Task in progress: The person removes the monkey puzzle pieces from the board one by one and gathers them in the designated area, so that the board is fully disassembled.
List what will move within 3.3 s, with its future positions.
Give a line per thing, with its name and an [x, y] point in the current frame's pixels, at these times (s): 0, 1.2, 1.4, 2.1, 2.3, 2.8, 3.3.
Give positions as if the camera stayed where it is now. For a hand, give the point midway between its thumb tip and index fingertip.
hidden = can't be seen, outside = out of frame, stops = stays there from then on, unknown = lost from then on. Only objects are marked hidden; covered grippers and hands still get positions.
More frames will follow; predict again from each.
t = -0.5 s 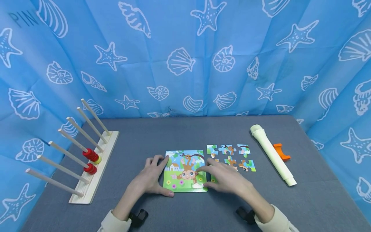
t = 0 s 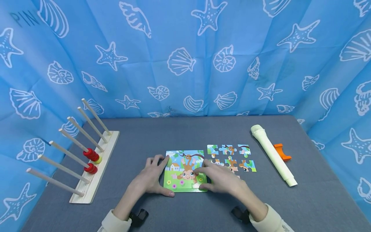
green corner jigsaw piece: [198, 183] [198, 182] [198, 182] [210, 179] [218, 180] [244, 181] [254, 182]
right hand: [200, 182] [198, 186] [198, 185] [211, 181] [219, 181] [243, 184] [253, 186]

